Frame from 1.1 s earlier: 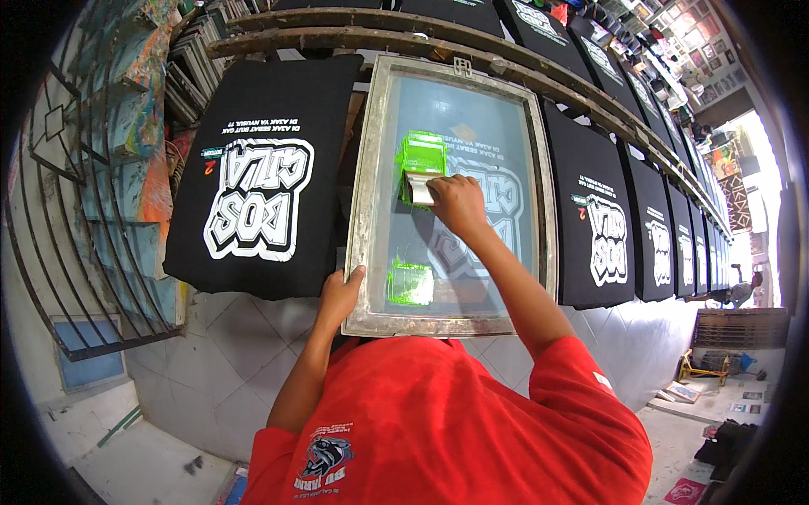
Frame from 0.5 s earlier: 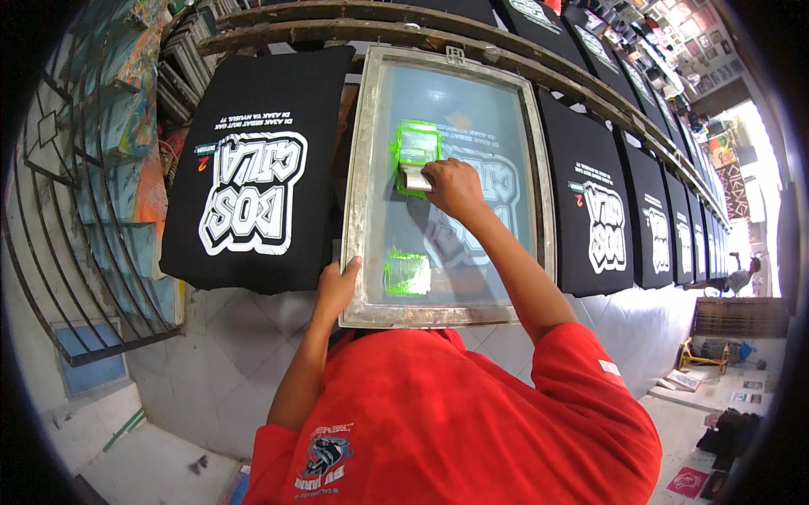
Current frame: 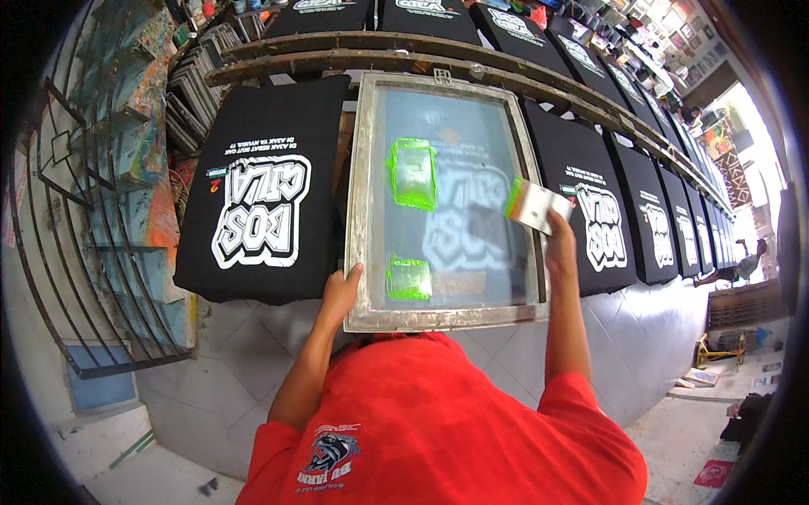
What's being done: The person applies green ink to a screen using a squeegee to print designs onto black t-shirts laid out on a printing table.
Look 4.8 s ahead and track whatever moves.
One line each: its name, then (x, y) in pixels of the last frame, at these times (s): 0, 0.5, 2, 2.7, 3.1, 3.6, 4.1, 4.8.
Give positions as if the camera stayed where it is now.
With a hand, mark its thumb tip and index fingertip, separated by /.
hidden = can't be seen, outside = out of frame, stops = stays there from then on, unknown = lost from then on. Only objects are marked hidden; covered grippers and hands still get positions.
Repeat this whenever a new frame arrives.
metal-framed printing screen: (446, 202) (418, 198) (251, 202) (233, 199) (257, 198) (254, 195) stops
small squeegee with green ink: (537, 206) (554, 241) (364, 241) (316, 193) (222, 147) (217, 202) (219, 191) (217, 199)
left hand: (358, 265)/(355, 278) (315, 267)/(319, 277) (181, 259)/(185, 272) (182, 258)/(189, 272) (190, 260)/(197, 274) stops
right hand: (549, 211)/(541, 205) (568, 246)/(557, 237) (375, 245)/(373, 237) (320, 196)/(327, 191) (223, 153)/(233, 140) (224, 201)/(224, 199) (223, 194)/(226, 191) (223, 196)/(227, 191)

